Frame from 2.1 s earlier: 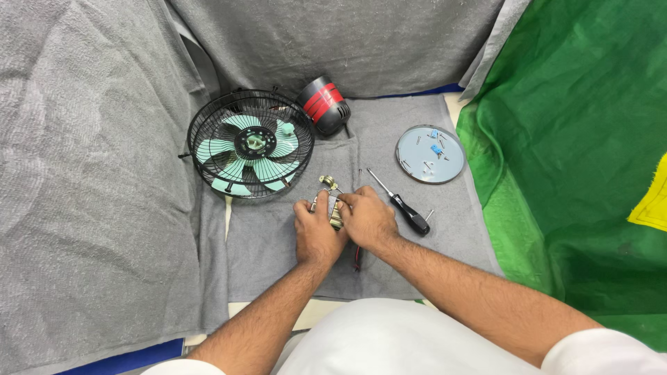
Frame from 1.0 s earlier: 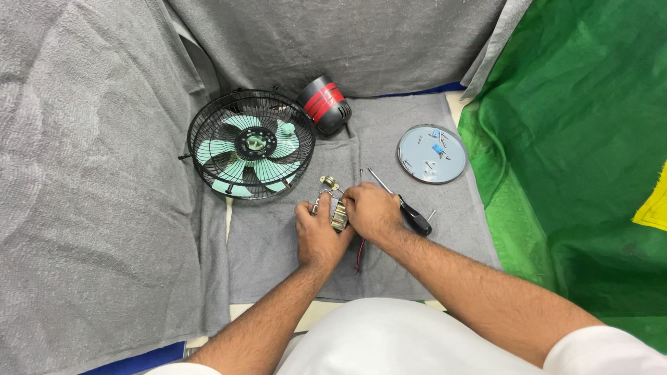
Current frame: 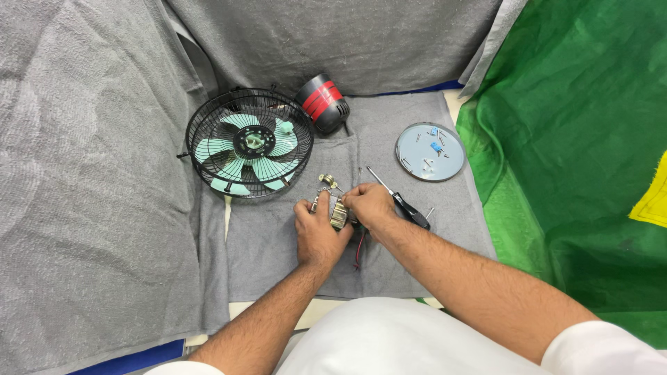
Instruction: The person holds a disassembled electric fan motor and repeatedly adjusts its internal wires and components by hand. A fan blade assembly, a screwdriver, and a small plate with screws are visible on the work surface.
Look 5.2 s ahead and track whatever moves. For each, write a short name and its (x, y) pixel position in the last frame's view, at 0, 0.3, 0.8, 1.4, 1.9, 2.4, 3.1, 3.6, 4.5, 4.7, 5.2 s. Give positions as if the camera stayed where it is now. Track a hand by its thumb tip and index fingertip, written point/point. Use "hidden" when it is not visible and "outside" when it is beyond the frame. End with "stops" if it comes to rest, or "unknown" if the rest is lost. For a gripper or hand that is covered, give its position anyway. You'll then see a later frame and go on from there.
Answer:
left hand: (347, 230)/(324, 193) (347, 230)/(324, 193) (349, 230)/(325, 193) (347, 230)/(324, 194) (348, 232)/(325, 195) (352, 231)/(324, 198) (351, 227)/(329, 195) (356, 223)/(339, 200) (346, 211)/(332, 187) stops
right hand: (344, 201)/(344, 200) (345, 200)/(346, 204) (345, 197)/(348, 201) (346, 199)/(344, 202) (345, 201)/(349, 203) (343, 201)/(346, 200) (350, 200)/(353, 198) (358, 204)/(361, 202) (359, 208)/(360, 204) (360, 211)/(360, 204) (362, 215)/(363, 209)

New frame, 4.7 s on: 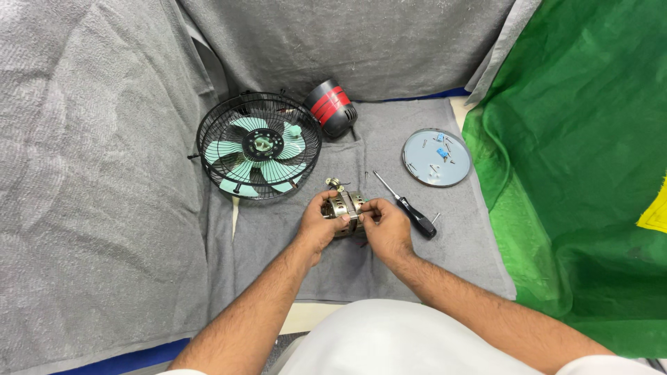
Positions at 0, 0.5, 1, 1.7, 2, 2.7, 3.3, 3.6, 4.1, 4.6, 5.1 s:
right hand: (363, 217)/(363, 210) (365, 221)/(366, 215) (364, 222)/(366, 217) (363, 222)/(366, 219) (363, 224)/(366, 219) (363, 221)/(363, 219) (360, 212)/(361, 202) (365, 212)/(360, 201) (362, 220)/(362, 203) (368, 201)/(361, 203) (362, 218)/(362, 203)

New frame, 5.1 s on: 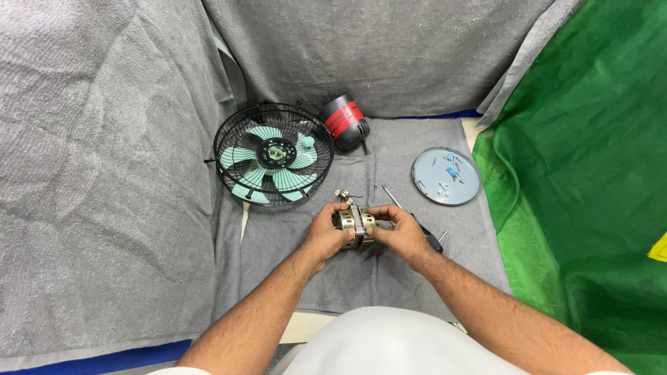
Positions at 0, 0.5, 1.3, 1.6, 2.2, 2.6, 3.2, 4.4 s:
right hand: (370, 229)/(370, 214) (374, 212)/(369, 213) (369, 228)/(371, 211) (371, 225)/(373, 212) (369, 227)/(374, 211) (375, 217)/(373, 215) (372, 226)/(372, 213) (371, 227)/(374, 216)

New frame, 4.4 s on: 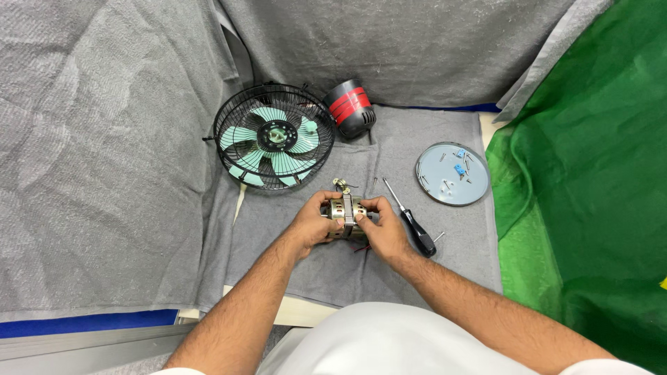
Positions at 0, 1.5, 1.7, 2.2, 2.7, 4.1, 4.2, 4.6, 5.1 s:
left hand: (343, 223)/(340, 197) (339, 225)/(337, 199) (337, 226)/(337, 198) (340, 227)/(340, 199) (343, 223)/(349, 198) (336, 239)/(345, 212) (333, 246)/(347, 223) stops
right hand: (360, 219)/(365, 208) (357, 224)/(363, 206) (356, 224)/(364, 207) (357, 225)/(365, 202) (357, 223)/(371, 181) (354, 234)/(370, 202) (356, 237)/(371, 206) (364, 240)/(373, 211) (403, 182)/(411, 166)

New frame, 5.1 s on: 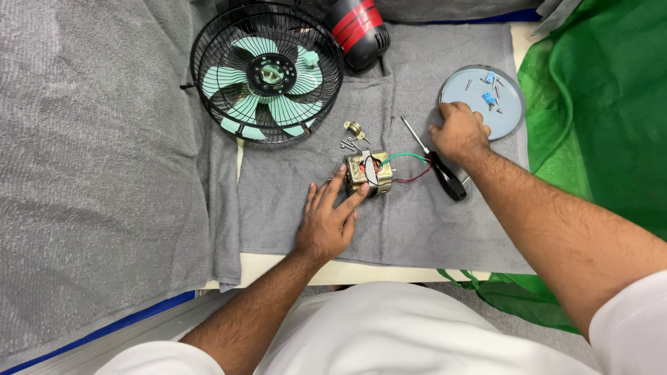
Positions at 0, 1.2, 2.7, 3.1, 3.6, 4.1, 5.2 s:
left hand: (353, 212)/(366, 186) (356, 212)/(367, 186) (354, 185)/(350, 178) (360, 185)/(354, 184) (356, 182)/(351, 184) (357, 184)/(357, 182) (356, 181)/(352, 184)
right hand: (433, 128)/(442, 107) (439, 126)/(440, 111) (402, 178)/(402, 175) (393, 181)/(400, 173) (390, 182)/(398, 172) stops

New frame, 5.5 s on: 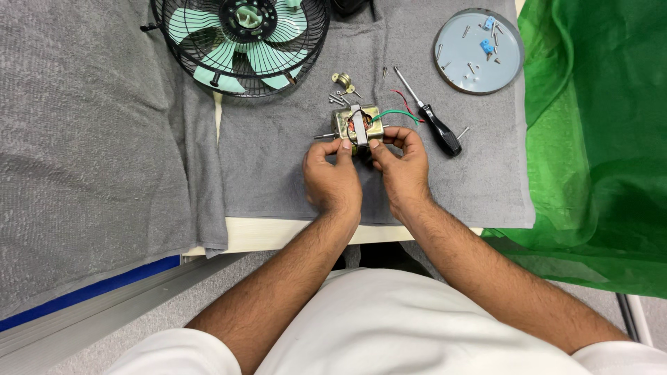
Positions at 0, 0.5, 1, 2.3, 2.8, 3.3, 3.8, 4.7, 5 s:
small metal nut: hidden hidden hidden hidden hidden (344, 100) (383, 97) (372, 141) (371, 142)
left hand: (346, 143)/(342, 149) (353, 153)/(348, 151) (344, 152)/(336, 150) (353, 148)/(340, 133) (353, 151)/(341, 137) (351, 153)/(340, 137) (353, 154)/(335, 147) (360, 150)/(356, 150) (359, 151)/(355, 151)
right hand: (372, 143)/(384, 132) (371, 145)/(379, 132) (371, 146)/(379, 132) (392, 142)/(393, 126) (386, 111)/(376, 105) (358, 113)/(346, 99) (384, 99)/(388, 95) (376, 142)/(376, 139) (373, 142)/(375, 139)

